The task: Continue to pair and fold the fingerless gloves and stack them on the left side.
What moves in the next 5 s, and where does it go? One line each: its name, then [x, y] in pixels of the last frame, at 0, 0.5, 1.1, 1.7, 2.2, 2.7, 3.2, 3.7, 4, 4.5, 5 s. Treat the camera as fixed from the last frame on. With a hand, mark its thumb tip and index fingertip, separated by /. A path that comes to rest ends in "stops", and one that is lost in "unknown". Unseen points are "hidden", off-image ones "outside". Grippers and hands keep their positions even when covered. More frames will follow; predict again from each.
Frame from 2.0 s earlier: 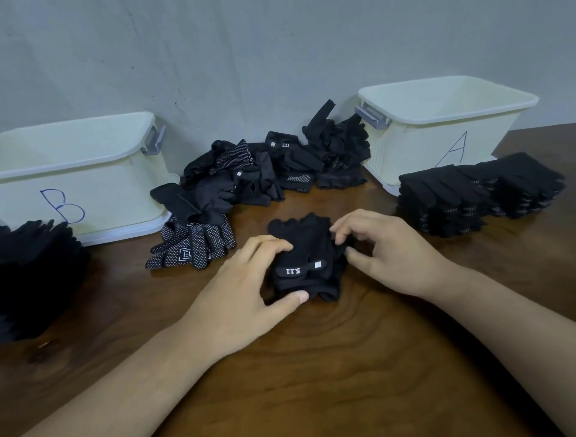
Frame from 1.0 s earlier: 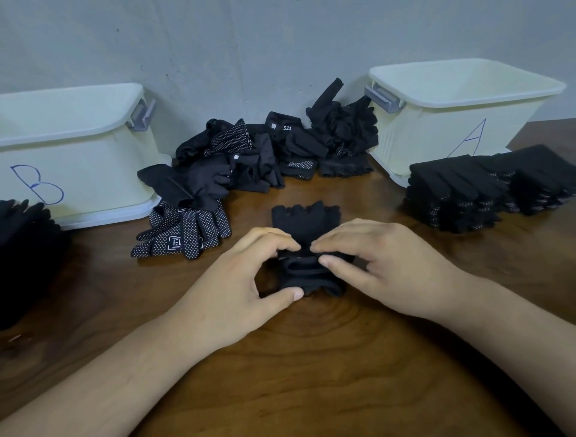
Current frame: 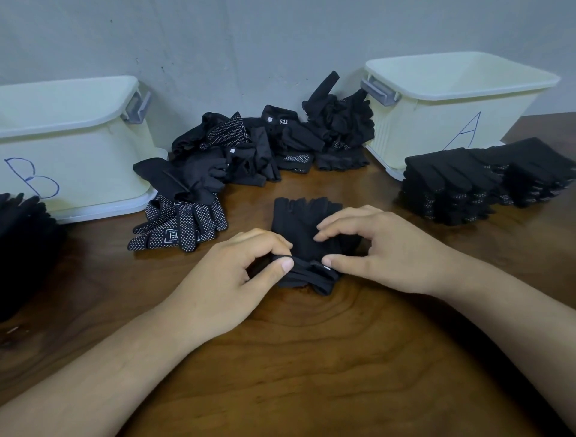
pair of black fingerless gloves: [307, 243] [318, 240] [341, 241] [337, 241] [338, 241] [336, 237] [358, 232] [198, 230] outside [4, 216] [10, 239]
left hand: [287, 260]/[292, 262] [294, 210]/[296, 227] [335, 229]/[338, 207] [349, 249]/[346, 208] [308, 207]/[310, 186] [282, 221]/[272, 234] [303, 251]/[305, 194] [216, 280]/[184, 202] [76, 270]/[15, 198] [110, 259]/[77, 196] [83, 248]/[68, 215]
right hand: [327, 261]/[315, 240] [323, 265]/[314, 223] [360, 230]/[358, 227] [366, 220]/[363, 230] [333, 236]/[343, 223] [333, 232]/[342, 221] [330, 236]/[335, 218] [258, 260]/[252, 188] [121, 258]/[95, 219] [136, 239]/[131, 211] [121, 247]/[129, 231]

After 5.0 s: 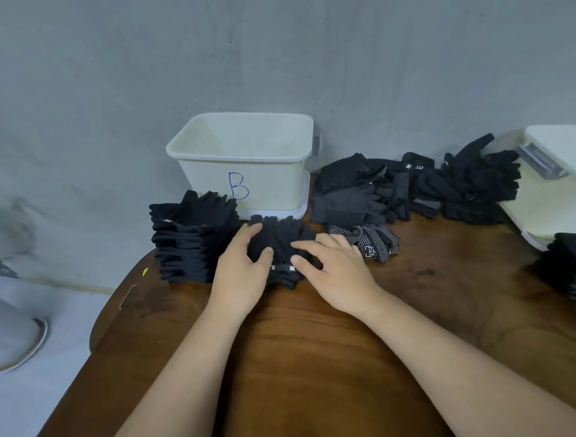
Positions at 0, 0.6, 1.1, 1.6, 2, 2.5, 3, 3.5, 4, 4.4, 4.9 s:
plain black fingerless glove: [348, 204] [348, 204] [348, 204] [363, 206] [371, 218] [398, 310] [405, 321] [399, 326] [402, 328] [403, 329] [403, 334]
black glove with white grip dots: [367, 241] [367, 241] [367, 241] [367, 241] [420, 228] [410, 229] [408, 228] [408, 228] [408, 228] [408, 228] [399, 225]
left hand: [270, 247]/[261, 221] [309, 250]/[307, 228] [324, 254]/[320, 237] [348, 210]/[344, 207] [389, 239]/[379, 239] [411, 305]/[412, 296] [437, 334]/[448, 301] [441, 326]/[427, 278] [435, 333]/[441, 328] [434, 333]/[463, 317] [379, 256]/[384, 249]
right hand: [295, 254]/[292, 240] [372, 255]/[356, 245] [398, 279]/[386, 251] [392, 272]/[383, 242] [441, 252]/[428, 238] [447, 252]/[435, 246] [439, 259]/[429, 252] [439, 258]/[428, 251] [438, 258]/[428, 253] [440, 258]/[429, 253] [434, 237]/[423, 232]

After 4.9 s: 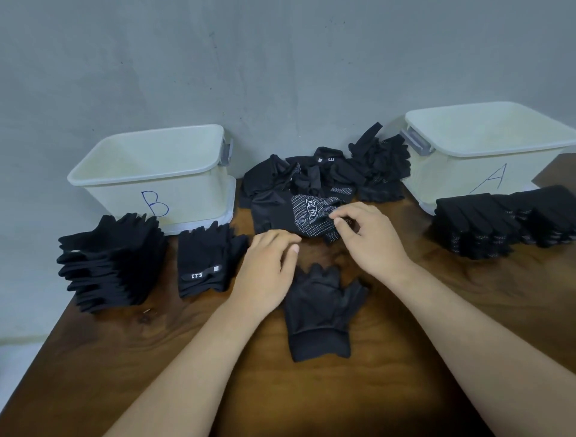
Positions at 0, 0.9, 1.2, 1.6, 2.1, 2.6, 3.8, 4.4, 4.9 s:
black fingerless glove with 5.11 strap: [266, 174] [266, 174] [270, 177] [290, 160] [305, 191] [356, 191] [340, 230] [326, 234] [316, 229]
black glove with white grip dots: [311, 214] [283, 212] [345, 227] stops
left hand: [293, 246]/[299, 239] [290, 252]/[286, 231] [291, 254]/[287, 234] [288, 250]/[285, 229] [287, 248]/[282, 213] [303, 234]/[307, 216] [337, 193]/[347, 199] [300, 196]/[301, 228] [296, 211]/[309, 209]
right hand: [339, 220]/[330, 218] [292, 198]/[297, 196] [282, 194]/[293, 191] [304, 144]/[304, 152] [316, 170]/[316, 177] [371, 174]/[367, 181] [365, 202]/[354, 189] [338, 207]/[349, 227] [335, 211]/[334, 215]

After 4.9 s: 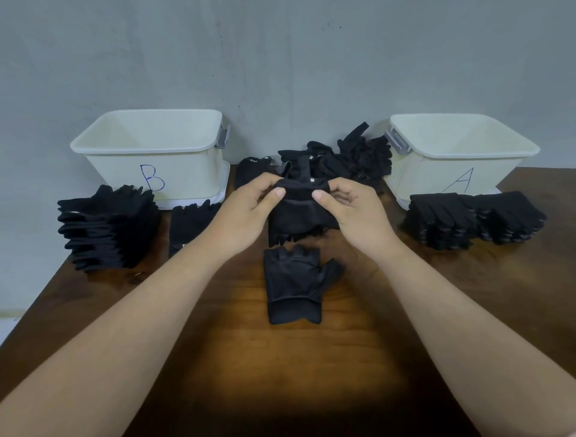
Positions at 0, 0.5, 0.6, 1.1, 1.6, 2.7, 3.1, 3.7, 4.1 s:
black fingerless glove with 5.11 strap: [300, 210] [297, 223] [297, 230] [291, 272] [295, 274] [301, 274] [300, 275] [292, 274] [292, 274]
left hand: [282, 190]/[294, 189] [274, 208]/[290, 204] [273, 215]/[288, 211] [253, 254]/[261, 241] [270, 249]/[275, 239] [308, 275]/[311, 243] [310, 281]/[312, 247] [258, 248]/[266, 236] [274, 268]/[260, 291]
right hand: [317, 193]/[316, 198] [314, 213]/[314, 217] [313, 221]/[312, 223] [319, 287]/[312, 270] [321, 300]/[309, 286] [342, 260]/[343, 266] [345, 265]/[338, 259] [307, 289]/[307, 269] [302, 295]/[307, 269]

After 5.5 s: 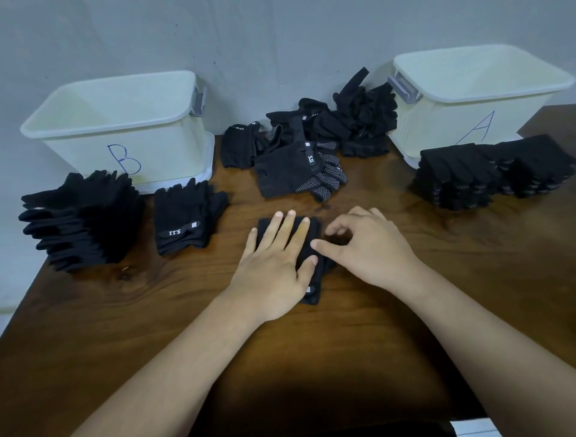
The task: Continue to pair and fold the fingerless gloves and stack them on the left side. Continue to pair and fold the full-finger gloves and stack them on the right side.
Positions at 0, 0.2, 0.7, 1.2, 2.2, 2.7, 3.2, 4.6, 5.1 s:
plain black fingerless glove: [293, 266] [292, 266] [294, 250] [298, 235] [168, 195] [175, 201] [181, 208] hidden hidden
black fingerless glove with 5.11 strap: [293, 255] [292, 255] [294, 240] [298, 225] [167, 184] [174, 192] [179, 200] [184, 196] [184, 196]
black fingerless glove with loose strap: [285, 169] [285, 169] [285, 169] [285, 169] [285, 169] [285, 169] [285, 169] [285, 160] [297, 139]
left hand: [310, 252]/[305, 215] [306, 249]/[303, 215] [295, 234]/[256, 183] [284, 244]/[277, 200] [151, 206]/[139, 172] [155, 208]/[149, 172] [156, 218]/[157, 185] [266, 186]/[265, 202] [271, 182]/[275, 197]
right hand: [312, 239]/[323, 234] [306, 236]/[318, 237] [318, 220]/[321, 223] [326, 219]/[319, 201] [186, 194]/[176, 170] [179, 201]/[185, 177] [189, 207]/[194, 183] [314, 160]/[304, 152] [320, 120]/[317, 123]

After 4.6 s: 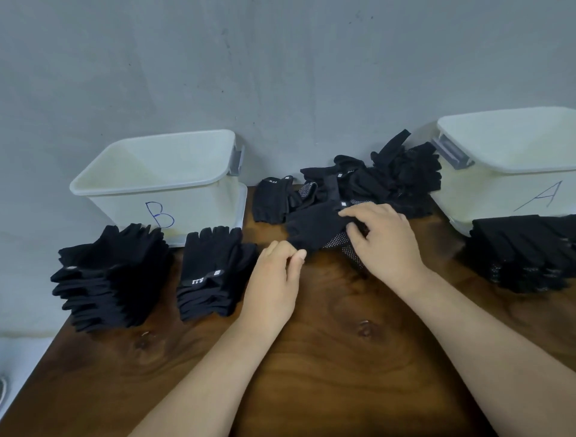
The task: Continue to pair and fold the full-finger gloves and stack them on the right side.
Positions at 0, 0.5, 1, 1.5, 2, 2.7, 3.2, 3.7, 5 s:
black fingerless glove with loose strap: [320, 222] [335, 203] [343, 258] [337, 315] [352, 324] [344, 293] [332, 300] [331, 299] [328, 303]
black glove with white grip dots: [345, 243] [345, 243] [345, 243] [345, 243] [362, 219] [368, 217] [367, 217] [360, 218] [360, 218]
left hand: [299, 251]/[296, 268] [305, 249]/[308, 265] [284, 239]/[289, 243] [331, 277]/[338, 286] [349, 293]/[338, 309] [331, 271]/[326, 275] [341, 287]/[329, 284] [351, 294]/[347, 256] [299, 263]/[302, 258]
right hand: [351, 224]/[341, 214] [360, 186]/[357, 188] [342, 216]/[332, 221] [343, 210]/[337, 211] [365, 232]/[351, 226] [378, 226]/[358, 222] [379, 226]/[357, 226] [345, 231]/[326, 232] [290, 181]/[271, 182]

